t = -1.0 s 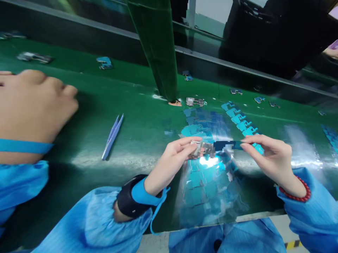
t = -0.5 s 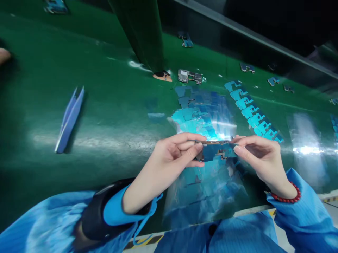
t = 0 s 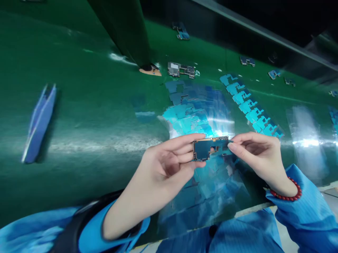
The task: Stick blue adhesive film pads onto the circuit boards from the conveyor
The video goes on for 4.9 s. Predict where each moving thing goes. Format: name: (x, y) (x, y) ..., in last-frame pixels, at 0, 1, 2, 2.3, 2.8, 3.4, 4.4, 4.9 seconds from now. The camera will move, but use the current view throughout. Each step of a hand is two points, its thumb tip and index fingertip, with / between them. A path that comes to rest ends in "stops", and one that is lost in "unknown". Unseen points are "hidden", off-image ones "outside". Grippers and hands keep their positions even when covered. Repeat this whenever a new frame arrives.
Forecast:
circuit board with metal shields: (211, 148) (212, 149) (209, 150) (207, 148) (201, 148) (200, 147) (204, 144) (200, 137)
blue film pad: (210, 148) (212, 151) (208, 150) (206, 148) (200, 148) (199, 147) (203, 142) (199, 136)
left hand: (207, 162)/(211, 138) (206, 161)/(208, 137) (209, 155)/(205, 140) (207, 156)/(205, 141) (209, 155)/(204, 141) (208, 156)/(205, 141) (213, 158)/(207, 142) (207, 148)/(202, 136)
right hand: (228, 148)/(231, 146) (228, 147)/(231, 145) (226, 149)/(228, 147) (226, 149)/(227, 147) (225, 150)/(226, 149) (233, 138)/(234, 140) (227, 140)/(221, 144) (222, 147)/(220, 146)

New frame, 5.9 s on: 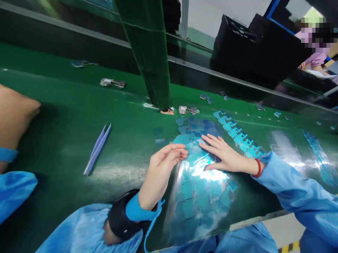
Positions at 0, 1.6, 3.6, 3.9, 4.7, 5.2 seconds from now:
circuit board with metal shields: (112, 84) hidden hidden (196, 114) (164, 164) (165, 187)
clear plastic liner sheet: (206, 151) (292, 140) (291, 163) stops
right hand: (207, 166)/(200, 142) (293, 149)/(290, 150) unknown

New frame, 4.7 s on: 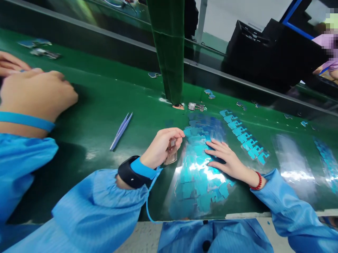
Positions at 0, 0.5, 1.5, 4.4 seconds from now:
circuit board with metal shields: (171, 153) (171, 169) (172, 172) (204, 143)
left hand: (182, 136)/(183, 138) (197, 145)/(194, 155) (200, 146)/(186, 165) (215, 150)/(215, 143)
right hand: (209, 165)/(204, 152) (211, 158)/(207, 151) (201, 153)/(199, 149) unknown

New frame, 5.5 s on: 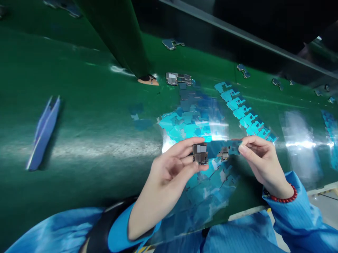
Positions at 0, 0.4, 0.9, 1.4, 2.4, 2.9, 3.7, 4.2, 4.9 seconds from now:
circuit board with metal shields: (210, 153) (214, 154) (213, 155) (212, 156) (211, 155) (211, 155) (209, 155) (207, 151) (208, 142)
blue film pad: (223, 148) (217, 153) (214, 155) (213, 156) (212, 155) (211, 154) (209, 154) (206, 150) (207, 139)
left hand: (204, 157)/(208, 140) (209, 161)/(212, 143) (209, 164)/(211, 145) (207, 165)/(209, 144) (208, 161)/(208, 146) (206, 162)/(206, 145) (207, 160)/(207, 144) (208, 156)/(204, 143) (205, 153)/(203, 134)
right hand: (237, 149)/(239, 149) (231, 153)/(234, 152) (229, 153)/(233, 154) (229, 153)/(233, 154) (228, 154)/(231, 154) (227, 155)/(230, 155) (227, 155)/(231, 155) (234, 150)/(229, 140) (223, 155)/(223, 150)

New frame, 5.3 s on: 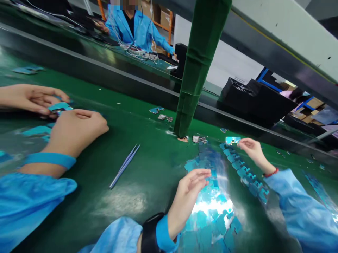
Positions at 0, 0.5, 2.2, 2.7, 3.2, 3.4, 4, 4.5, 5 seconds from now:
circuit board with metal shields: (233, 141) hidden (241, 137) stops
blue film pad: (232, 141) hidden (241, 137) stops
circuit board with metal shields: (165, 118) (165, 118) hidden hidden (208, 166) (211, 174) (187, 209) (190, 217) (193, 221)
left hand: (209, 179)/(211, 172) (206, 178)/(207, 183) (203, 176)/(204, 185) (198, 172)/(200, 179) (207, 170)/(199, 168) (210, 171)/(205, 169) (210, 176)/(208, 193) (215, 183)/(201, 198) (218, 186)/(217, 201)

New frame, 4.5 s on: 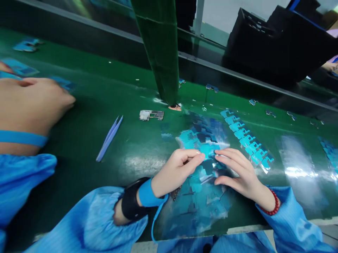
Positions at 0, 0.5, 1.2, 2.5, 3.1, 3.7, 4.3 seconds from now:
circuit board with metal shields: (175, 192) (187, 196) (194, 198) (194, 170) (213, 152) (213, 149) (217, 151)
blue film pad: hidden hidden (218, 174) (227, 160) (224, 162) (221, 168) (216, 164)
left hand: (207, 156)/(190, 173) (211, 159)/(211, 173) (212, 167)/(199, 188) (193, 155)/(199, 161) (206, 160)/(208, 155) (204, 158)/(206, 152) (204, 165)/(210, 154)
right hand: (215, 182)/(215, 157) (223, 161)/(216, 164) (220, 176)/(217, 167) (240, 160)/(240, 161) (235, 163)/(237, 163) (234, 168)/(235, 170) (229, 164)/(230, 165)

